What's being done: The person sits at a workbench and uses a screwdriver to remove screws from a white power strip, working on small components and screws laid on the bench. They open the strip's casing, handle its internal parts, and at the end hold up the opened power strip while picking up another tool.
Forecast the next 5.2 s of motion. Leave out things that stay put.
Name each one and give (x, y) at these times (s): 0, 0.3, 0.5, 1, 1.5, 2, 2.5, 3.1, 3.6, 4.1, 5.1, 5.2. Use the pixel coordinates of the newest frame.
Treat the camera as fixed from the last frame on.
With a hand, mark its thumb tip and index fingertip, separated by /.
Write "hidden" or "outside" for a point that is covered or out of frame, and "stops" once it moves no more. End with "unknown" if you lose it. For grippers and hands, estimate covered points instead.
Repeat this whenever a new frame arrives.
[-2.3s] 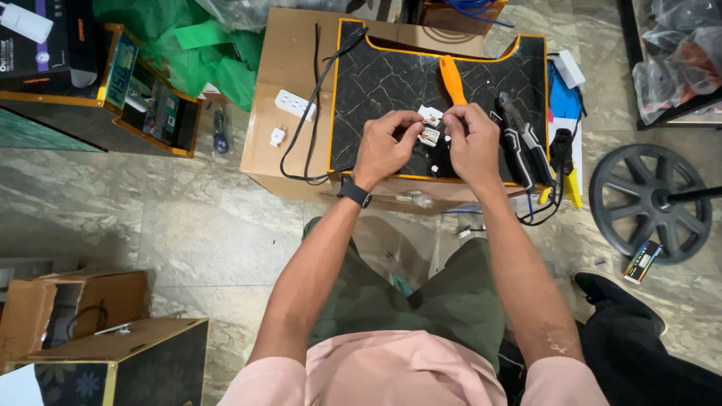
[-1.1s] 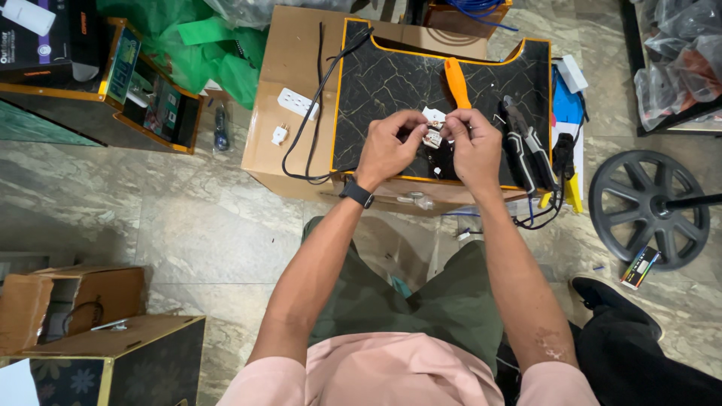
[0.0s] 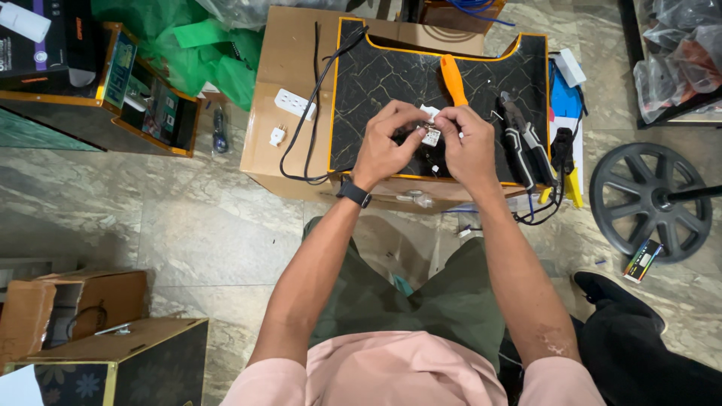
right hand: (439, 119)/(440, 117) (438, 118)/(439, 116) (439, 117)/(439, 115) (454, 129)/(453, 126) (449, 127)/(449, 127) (443, 134)/(437, 129) (431, 132)/(428, 131) (443, 126)/(444, 123) (441, 127)/(442, 124) (440, 129)/(441, 127) (431, 132)/(436, 122) (431, 131)/(435, 123)

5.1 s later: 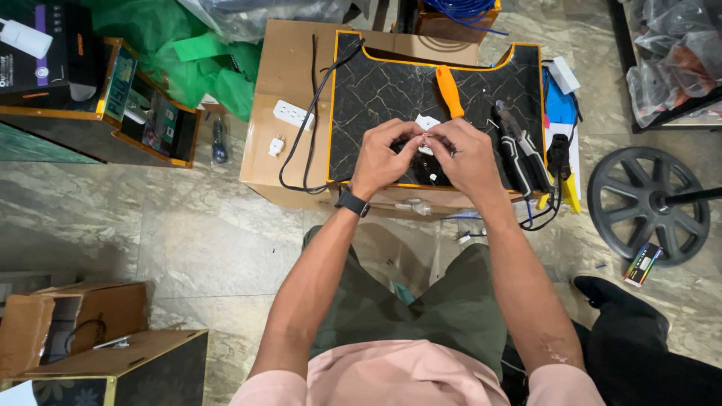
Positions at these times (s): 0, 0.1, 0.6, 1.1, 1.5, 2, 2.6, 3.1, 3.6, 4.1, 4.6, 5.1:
orange-handled screwdriver: (457, 113) (457, 113) (457, 113) (457, 113) (457, 113) (459, 110) (476, 58) (476, 59) (474, 59) (469, 60) (470, 64) (476, 68)
right hand: (428, 140)/(432, 131) (428, 139)/(432, 131) (430, 139)/(431, 132) (431, 138)/(431, 133) (425, 138)/(427, 134) (463, 124)/(465, 121) (468, 68)/(462, 62) (467, 70)/(462, 64) (466, 69)/(460, 63) (459, 73)/(455, 68) (446, 86)/(449, 83) (437, 86)/(452, 74)

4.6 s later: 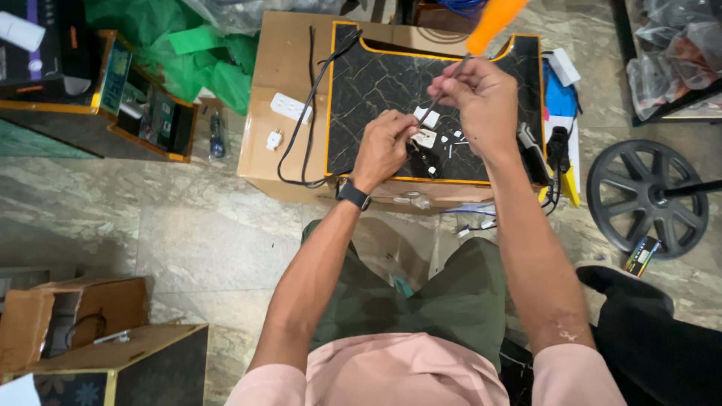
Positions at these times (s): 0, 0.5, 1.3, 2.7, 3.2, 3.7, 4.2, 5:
orange-handled screwdriver: (469, 55) (476, 60) (489, 68) (480, 64) (493, 75) (454, 109) (465, 114) (466, 114)
left hand: (413, 128)/(417, 124) (411, 124)/(413, 120) (412, 129)/(416, 123) (407, 125)/(409, 116) (407, 123)/(409, 107) (406, 127)/(406, 109) (407, 127)/(406, 123) (412, 128)/(409, 108)
right hand: (445, 79)/(448, 75) (437, 78)/(452, 65) (536, 17)/outside (506, 29)/outside (509, 83)/(548, 72) (451, 138)/(455, 125) (430, 134)/(430, 130) (467, 127)/(477, 112)

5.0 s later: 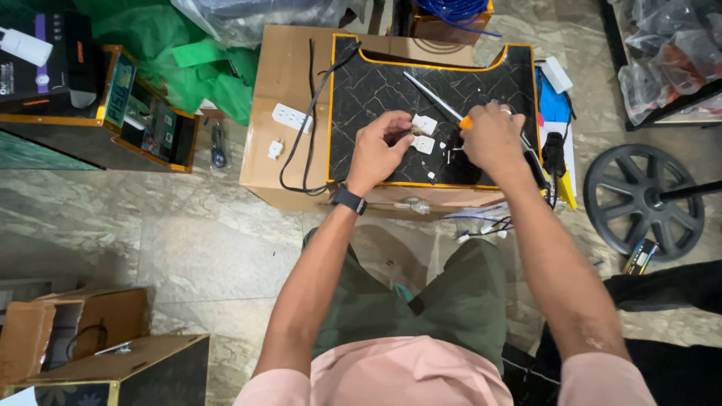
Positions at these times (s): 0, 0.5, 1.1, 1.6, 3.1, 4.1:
orange-handled screwdriver: (463, 121) (484, 129) (480, 133) (478, 133) (471, 151) (440, 101)
small brass plug prong: (415, 131) (397, 113) (394, 109) (395, 109) (392, 114) (410, 121)
left hand: (410, 136)/(408, 116) (385, 116)/(391, 104) (390, 114)/(390, 117) (392, 115)/(389, 118) (381, 112)/(387, 103) (400, 120)/(407, 119)
right hand: (464, 133)/(474, 119) (490, 143)/(491, 120) (489, 147)/(488, 127) (483, 146)/(482, 127) (469, 161)/(477, 164) (421, 125)/(429, 120)

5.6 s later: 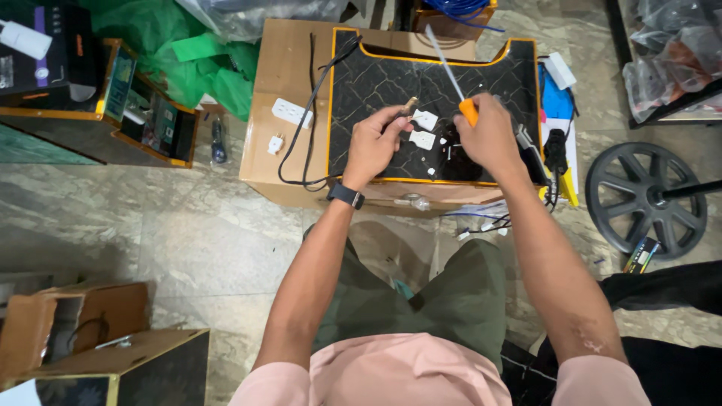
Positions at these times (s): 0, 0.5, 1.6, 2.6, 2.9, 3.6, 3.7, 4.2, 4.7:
orange-handled screwdriver: (463, 99) (472, 110) stops
small brass plug prong: (411, 107) (422, 132) (427, 136) (431, 137) (429, 139) (427, 142) stops
left hand: (403, 120)/(407, 112) (413, 134)/(413, 123) (415, 155)/(416, 135) (412, 152)/(422, 137) (407, 149)/(420, 142) (412, 150)/(422, 142) stops
right hand: (456, 116)/(471, 103) (430, 145)/(430, 138) (438, 142)/(431, 136) (435, 144)/(432, 140) (433, 147)/(434, 141) (439, 145)/(433, 140) stops

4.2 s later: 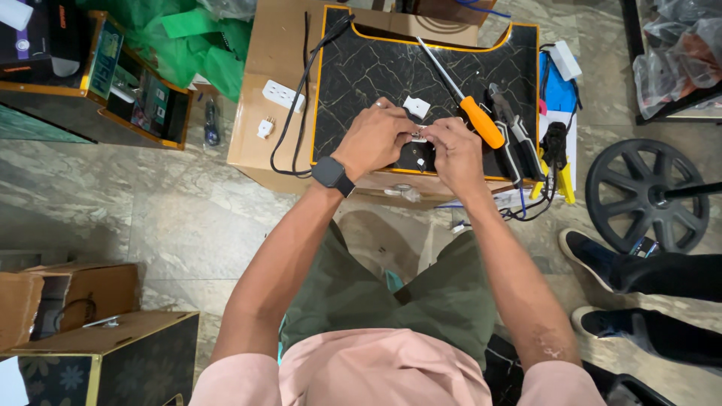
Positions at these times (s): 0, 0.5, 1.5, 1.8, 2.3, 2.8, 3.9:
white plug cover half: (416, 106) (416, 106) (416, 106) (416, 106) (416, 106) (416, 106) (419, 128)
left hand: (404, 139)/(414, 133) (406, 139)/(417, 133) (405, 137)/(417, 128) (389, 139)/(398, 133) (400, 142)/(404, 135) (405, 143)/(407, 138) (403, 143)/(409, 138)
right hand: (433, 137)/(426, 129) (435, 137)/(427, 131) (432, 148)/(423, 139) (429, 149)/(423, 142) (431, 146)/(420, 140) (450, 118)/(432, 110) (431, 140)/(429, 124)

